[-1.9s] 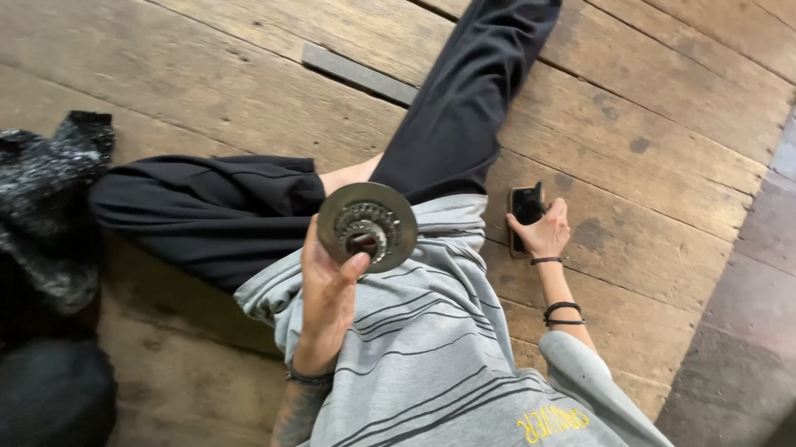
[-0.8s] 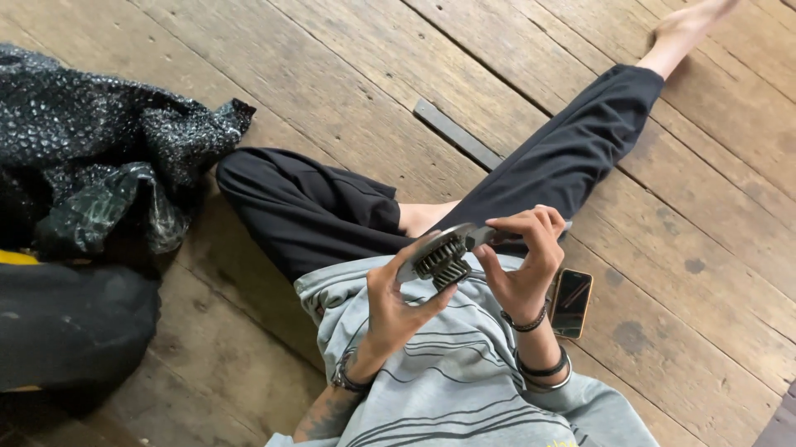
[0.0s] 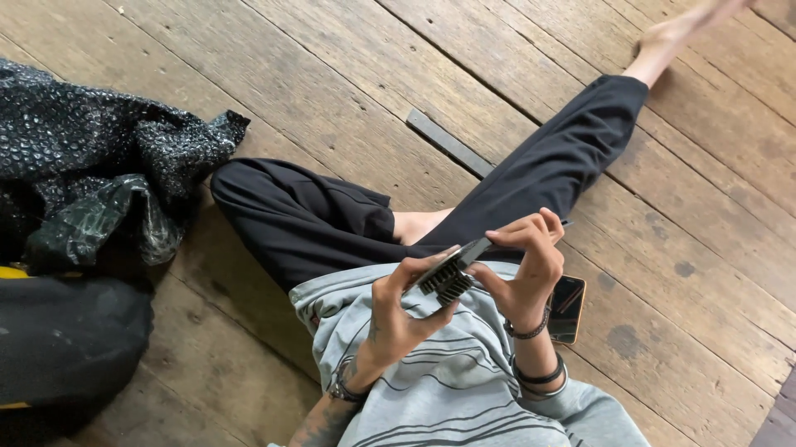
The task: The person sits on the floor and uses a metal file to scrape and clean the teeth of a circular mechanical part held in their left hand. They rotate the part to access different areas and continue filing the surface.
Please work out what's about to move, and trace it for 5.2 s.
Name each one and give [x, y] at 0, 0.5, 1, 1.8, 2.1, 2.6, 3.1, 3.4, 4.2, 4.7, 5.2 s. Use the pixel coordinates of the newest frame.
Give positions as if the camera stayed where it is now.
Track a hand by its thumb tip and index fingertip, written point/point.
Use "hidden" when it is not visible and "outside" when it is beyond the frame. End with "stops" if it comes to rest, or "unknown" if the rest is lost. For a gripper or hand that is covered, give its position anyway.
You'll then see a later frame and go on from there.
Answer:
round metal gear with disc flange: [444, 276] [433, 266] [448, 281] [447, 285] [448, 286] [437, 284] [434, 270] [457, 260] [486, 233] [486, 223] [470, 221]
thin dark gray filing strip: [507, 238] [520, 246] [505, 242] [511, 241] [509, 240] [539, 223] [517, 267] [537, 267] [565, 275] [560, 262] [545, 257]
left hand: [462, 300]/[448, 260] [449, 305]/[418, 261] [468, 307]/[443, 274] [464, 314]/[438, 283] [466, 315]/[439, 283] [458, 321]/[421, 281] [443, 311]/[410, 254] [430, 282]/[430, 245] [416, 251]/[449, 211] [428, 276]/[458, 240] [466, 306]/[483, 276]
right hand: [461, 269]/[491, 241] [523, 256]/[497, 236] [470, 277]/[495, 244] [480, 273]/[504, 246] [474, 271]/[504, 248] [504, 220]/[528, 221] [480, 256]/[460, 247] [506, 234]/[482, 233] [547, 228]/[521, 224] [543, 223]/[523, 223] [524, 219]/[503, 226]

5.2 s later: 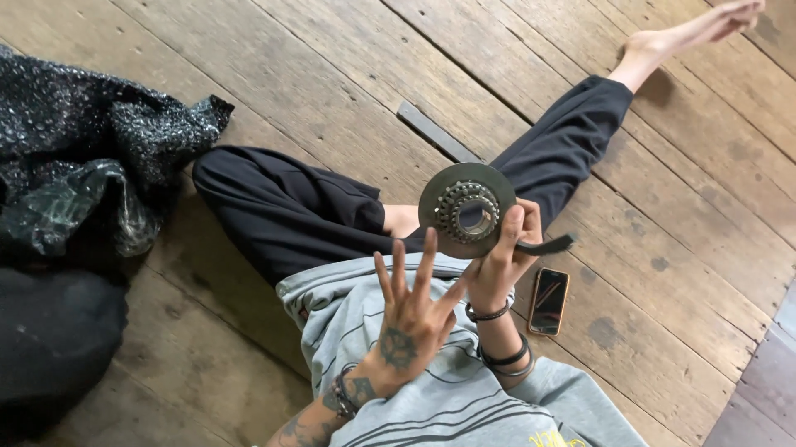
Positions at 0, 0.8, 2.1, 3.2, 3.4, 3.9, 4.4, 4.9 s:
round metal gear with disc flange: [468, 211] [425, 263] [416, 261] [418, 260] [415, 258] [418, 262] [406, 257] [391, 248]
thin dark gray filing strip: [541, 247] [500, 262] [467, 269] [463, 289] [462, 291] [456, 294] [444, 262] [441, 265]
left hand: [461, 296]/[479, 267] [428, 280]/[420, 249] [435, 298]/[396, 269] [439, 292]/[400, 268] [437, 292]/[397, 250] [437, 292]/[412, 243] [425, 281]/[398, 239] [408, 280]/[376, 240]
right hand: [522, 209]/[500, 216] [457, 247]/[447, 239] [463, 266]/[458, 234] [449, 268]/[451, 231] [452, 267]/[450, 247] [445, 270]/[433, 250] [437, 268]/[433, 252] [442, 274]/[434, 265]

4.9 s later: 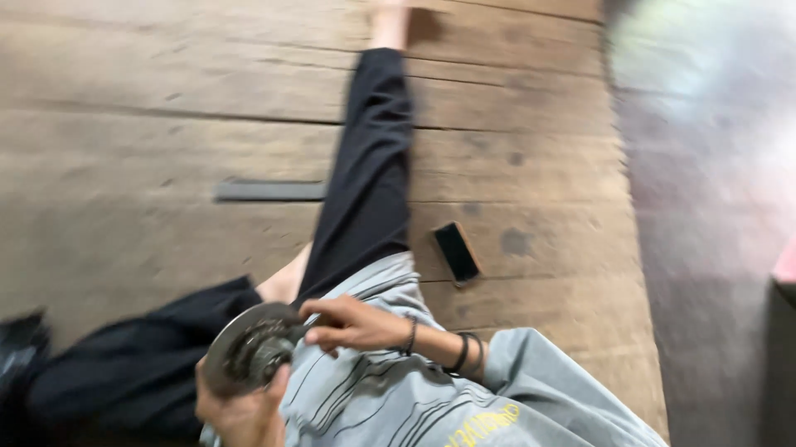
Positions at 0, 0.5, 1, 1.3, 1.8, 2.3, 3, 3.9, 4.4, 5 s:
round metal gear with disc flange: [252, 349] [264, 341] [262, 348] [262, 351] [259, 352] [262, 355] [263, 360] [236, 377] [247, 386] [234, 377]
thin dark gray filing strip: [306, 329] [320, 312] [312, 316] [314, 315] [304, 319] [301, 322] [312, 315] [298, 308] [287, 305] [271, 313]
left hand: [287, 363]/[236, 351] [298, 363]/[243, 341] [292, 367]/[246, 345] [291, 367]/[244, 346] [290, 364]/[241, 350] [296, 364]/[251, 351] [288, 372]/[247, 354] [267, 384]/[220, 372] [274, 394]/[227, 376] [259, 384]/[214, 370]
right hand: [306, 340]/[304, 331] [325, 316]/[321, 325] [313, 318]/[312, 323] [310, 320]/[307, 327] [300, 322]/[297, 327] [301, 320]/[280, 314] [307, 317]/[289, 303] [295, 323]/[278, 303] [289, 328]/[267, 296] [264, 335]/[251, 310]

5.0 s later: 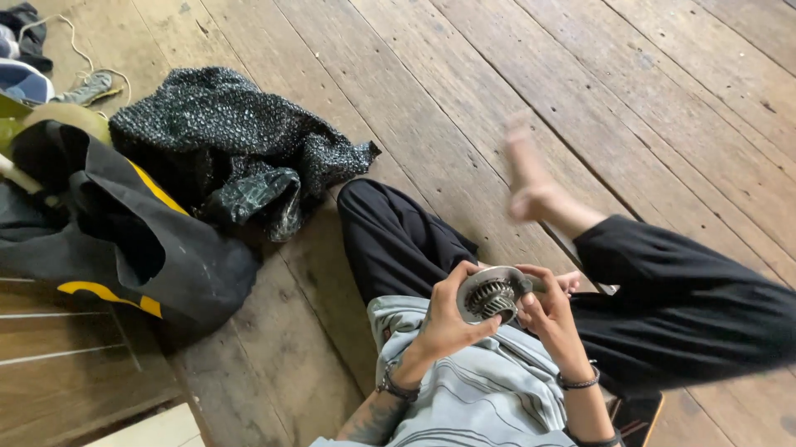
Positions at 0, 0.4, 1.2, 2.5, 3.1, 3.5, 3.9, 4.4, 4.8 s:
round metal gear with disc flange: [493, 296] [490, 293] [488, 304] [481, 322] [483, 325] [481, 326] [498, 316] [486, 321] [486, 322]
thin dark gray filing strip: [532, 287] [528, 285] [549, 299] [528, 319] [529, 323] [528, 324] [545, 305] [532, 322] [530, 328]
left hand: [502, 316]/[487, 279] [501, 316]/[482, 285] [497, 325]/[483, 286] [485, 309]/[473, 304] [483, 307]/[477, 304] [476, 291]/[475, 302] [481, 287]/[510, 291] [490, 302]/[492, 294] [493, 304]/[506, 295]
right hand: [523, 294]/[514, 271] [518, 294]/[510, 271] [551, 287]/[547, 265] [515, 317]/[511, 304] [521, 324]/[506, 308] [520, 326]/[506, 308] [534, 307]/[525, 295] [536, 308]/[522, 294] [529, 309]/[524, 296]

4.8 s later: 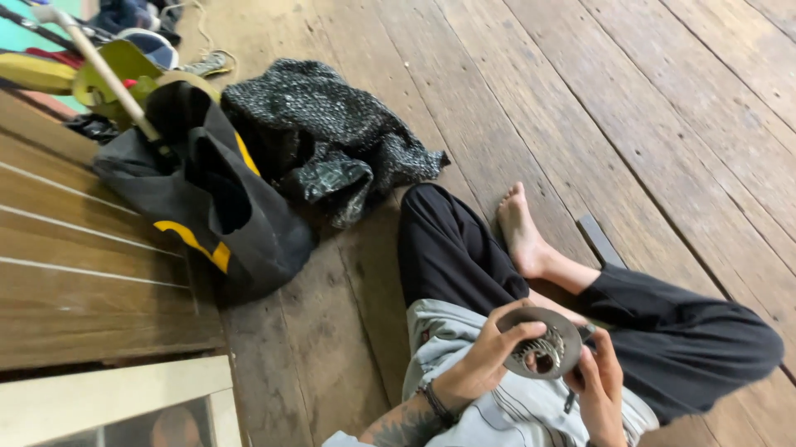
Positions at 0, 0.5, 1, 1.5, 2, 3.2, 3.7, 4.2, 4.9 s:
round metal gear with disc flange: [539, 343] [538, 343] [535, 340] [542, 343] [551, 348] [551, 360] [547, 350] stops
thin dark gray filing strip: [577, 366] [579, 362] [580, 357] [588, 341] [594, 341] [582, 360] [583, 348] stops
left hand: [551, 326]/[564, 321] [542, 321]/[554, 319] [542, 326]/[538, 317] [558, 343]/[550, 330] [577, 363]/[562, 346] [553, 332]/[565, 349] [544, 325]/[559, 341] [540, 322]/[556, 334] [536, 326]/[556, 335]
right hand: [580, 346]/[576, 332] [584, 350]/[584, 332] [590, 351]/[579, 330] [578, 349]/[582, 321] [575, 350]/[593, 315] [564, 362]/[603, 316] [567, 350]/[607, 309] [565, 344]/[603, 306] [574, 343]/[618, 311]

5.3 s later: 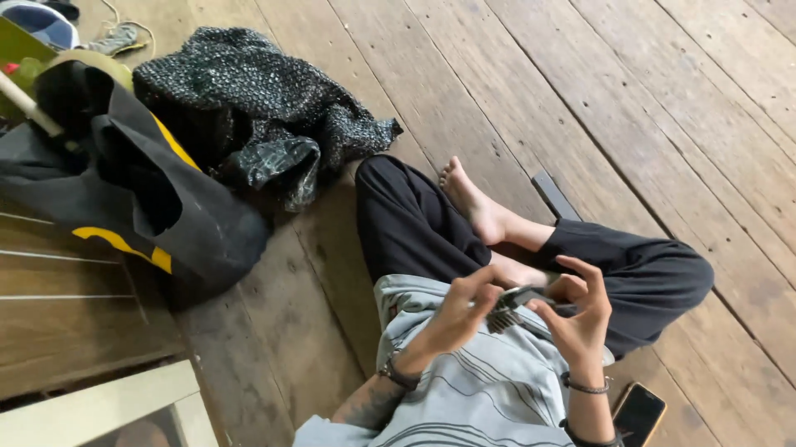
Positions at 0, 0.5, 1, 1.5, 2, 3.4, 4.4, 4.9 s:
round metal gear with disc flange: [505, 309] [509, 314] [507, 312] [507, 318] [503, 316] [498, 310] [500, 296] [515, 272]
thin dark gray filing strip: [542, 299] [544, 307] [544, 301] [538, 311] [537, 305] [532, 296] [558, 280] [544, 303]
left hand: [497, 294]/[517, 292] [505, 298]/[515, 300] [505, 294]/[516, 296] [510, 303]/[517, 307] [506, 300]/[512, 302] [495, 289]/[510, 292] [480, 273]/[494, 287] [485, 259]/[497, 255]
right hand: [527, 299]/[561, 260] [526, 306]/[559, 263] [530, 303]/[567, 263] [522, 314]/[557, 266] [523, 307]/[555, 265] [522, 295]/[549, 263] [564, 293]/[572, 279] [543, 315]/[545, 305]

